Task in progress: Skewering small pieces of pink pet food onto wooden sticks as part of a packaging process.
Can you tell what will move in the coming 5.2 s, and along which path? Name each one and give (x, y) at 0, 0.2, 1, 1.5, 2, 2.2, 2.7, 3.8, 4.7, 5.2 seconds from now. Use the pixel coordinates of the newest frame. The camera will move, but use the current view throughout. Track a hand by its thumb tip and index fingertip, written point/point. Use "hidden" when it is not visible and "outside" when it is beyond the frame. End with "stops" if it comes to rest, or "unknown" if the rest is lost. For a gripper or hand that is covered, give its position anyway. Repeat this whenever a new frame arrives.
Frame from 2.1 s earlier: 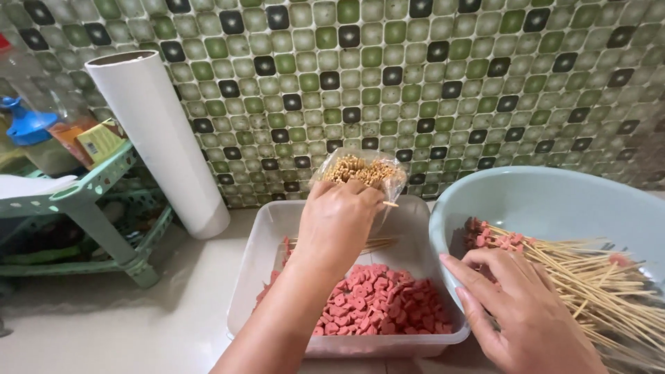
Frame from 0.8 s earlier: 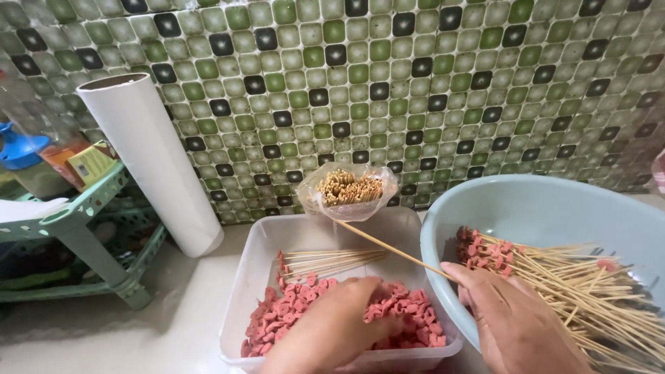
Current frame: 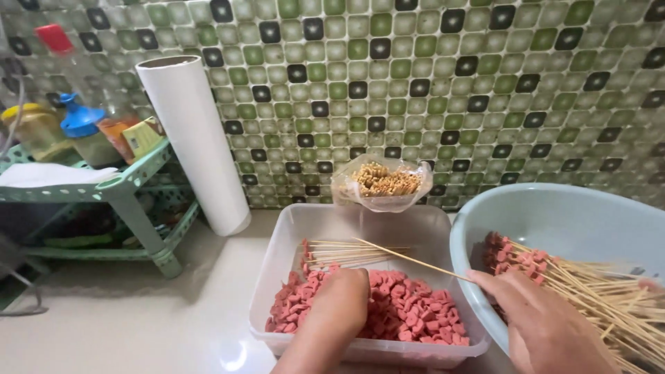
wooden skewer: (414, 261) (420, 263) (412, 283) (418, 283) (417, 284) (418, 283) (418, 286) (371, 255) hidden hidden
left hand: (357, 294)/(361, 297) (353, 293)/(362, 295) (356, 269)/(341, 250) (362, 272)/(347, 250) (356, 268)/(350, 248) (358, 266)/(355, 245) (363, 274)/(359, 251) (326, 260)/(324, 266) (366, 161)/(358, 164) (358, 181)/(352, 170)
right hand: (509, 321)/(471, 275) (498, 309)/(480, 278) (505, 326)/(471, 291) (504, 320)/(475, 288) (508, 318)/(476, 288) (507, 318)/(475, 287) (506, 320)/(474, 290) (489, 314)/(476, 273) (478, 330)/(468, 287) (484, 331)/(474, 286)

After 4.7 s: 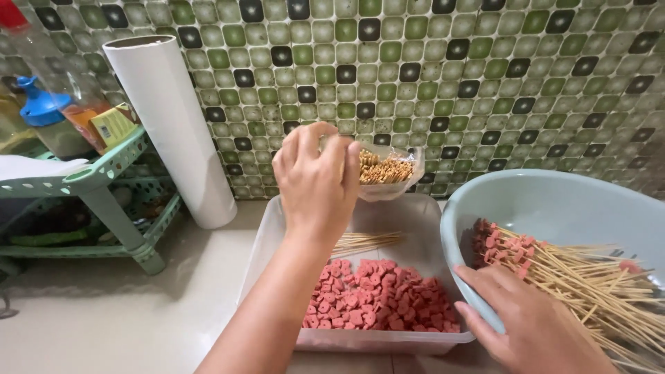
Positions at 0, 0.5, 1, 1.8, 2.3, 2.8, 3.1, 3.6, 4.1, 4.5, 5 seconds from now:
wooden skewer: hidden hidden (468, 227) (423, 292) (424, 289) (415, 278) (417, 279) (419, 281) (426, 281) (405, 261) (353, 239)
pink pet food piece: hidden hidden hidden hidden (373, 281) (370, 273) (371, 271) (379, 270) (391, 275) hidden hidden
left hand: (356, 145)/(347, 149) (347, 166)/(341, 154) (562, 370)/(551, 346) (341, 301)/(354, 301) (367, 306)/(367, 289) (362, 268)/(360, 248) (363, 266)/(357, 248) (376, 271)/(372, 253) (390, 284)/(386, 263) (343, 259)/(346, 260) (298, 236)/(300, 237)
right hand: (469, 315)/(459, 272) (474, 315)/(465, 271) (497, 273)/(465, 247) (471, 324)/(449, 293) (475, 311)/(449, 284) (495, 313)/(461, 288) (497, 312)/(463, 287) (496, 317)/(463, 288) (500, 317)/(463, 287) (482, 306)/(474, 254) (475, 313)/(465, 257)

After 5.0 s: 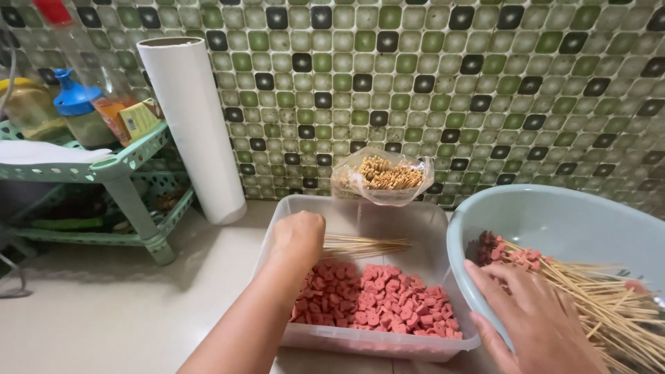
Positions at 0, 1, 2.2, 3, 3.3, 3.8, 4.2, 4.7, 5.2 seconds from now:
wooden skewer: hidden hidden (430, 285) (421, 293) (422, 292) (426, 295) (428, 296) (423, 292) (430, 298)
left hand: (308, 238)/(309, 239) (345, 188)/(349, 179) (383, 308)/(366, 300) (358, 304)/(362, 307) (360, 293)/(362, 296) (380, 303)/(378, 292) (369, 318)/(367, 307) (349, 304)/(370, 302) (358, 310)/(378, 304)
right hand: (479, 321)/(472, 266) (481, 327)/(470, 276) (489, 326)/(471, 300) (483, 330)/(460, 305) (481, 330)/(460, 308) (487, 329)/(464, 310) (486, 329)/(463, 309) (483, 327)/(461, 307) (489, 333)/(464, 309)

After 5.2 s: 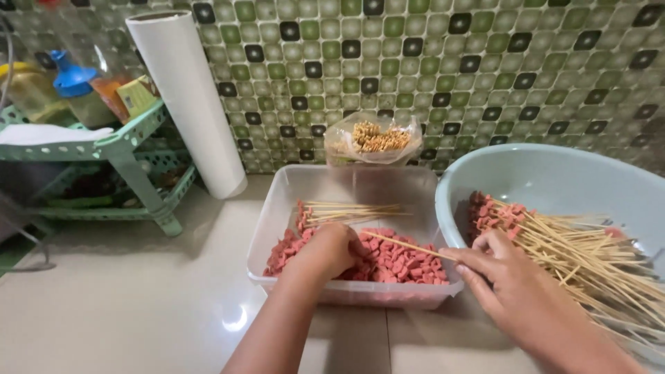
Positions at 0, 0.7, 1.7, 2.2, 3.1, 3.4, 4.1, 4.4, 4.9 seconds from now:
wooden skewer: (412, 246) (414, 242) (406, 220) (410, 221) (363, 209) (362, 205) hidden hidden hidden
pink pet food piece: hidden (364, 228) (366, 211) (379, 216) hidden hidden hidden hidden hidden
left hand: (348, 263)/(367, 257) (362, 234)/(366, 225) (368, 214)/(362, 202) (379, 221)/(370, 207) (315, 217)/(311, 219) (318, 204)/(317, 211) (356, 147)/(354, 143) (352, 148)/(354, 148) (435, 172)/(443, 176)
right hand: (466, 274)/(444, 255) (468, 270)/(446, 249) (472, 253)/(445, 229) (468, 253)/(447, 229) (463, 244)/(450, 210) (461, 244)/(450, 216) (452, 255)/(442, 228) (451, 257)/(440, 229) (475, 229)/(458, 215)

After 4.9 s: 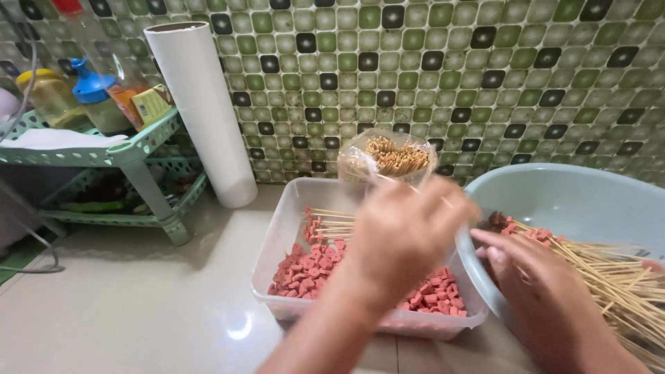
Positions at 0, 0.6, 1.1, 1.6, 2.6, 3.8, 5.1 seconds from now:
wooden skewer: (414, 189) (486, 201) (426, 275) (431, 274) (437, 259) (441, 259) (365, 223)
pink pet food piece: hidden hidden hidden hidden (387, 242) (405, 242) hidden
left hand: (459, 199)/(468, 204) (490, 317)/(481, 297) (341, 279)/(354, 275) (352, 273)/(362, 262) (390, 246)/(381, 228) (403, 255)/(399, 224) (311, 227)/(310, 226)
right hand: (499, 259)/(480, 241) (519, 257)/(492, 240) (493, 302)/(470, 289) (496, 306)/(472, 286) (519, 309)/(483, 276) (522, 309)/(486, 274) (496, 310)/(477, 273)

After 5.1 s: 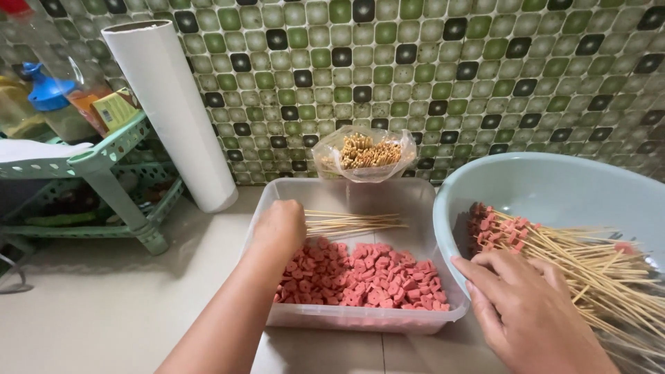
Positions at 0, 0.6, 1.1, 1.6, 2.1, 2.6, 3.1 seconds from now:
wooden skewer: hidden hidden hidden (395, 210) (476, 201) (399, 270) (407, 262)
left hand: (293, 227)/(292, 226) (348, 150)/(347, 151) (344, 158)/(342, 155) (445, 258)/(443, 254) (510, 344)/(512, 335) (379, 285)/(394, 284) (380, 280)/(387, 278)
right hand: (477, 300)/(457, 264) (476, 298)/(456, 266) (477, 297)/(456, 263) (474, 302)/(459, 278) (489, 254)/(470, 225) (464, 298)/(438, 274) (474, 295)/(448, 269)

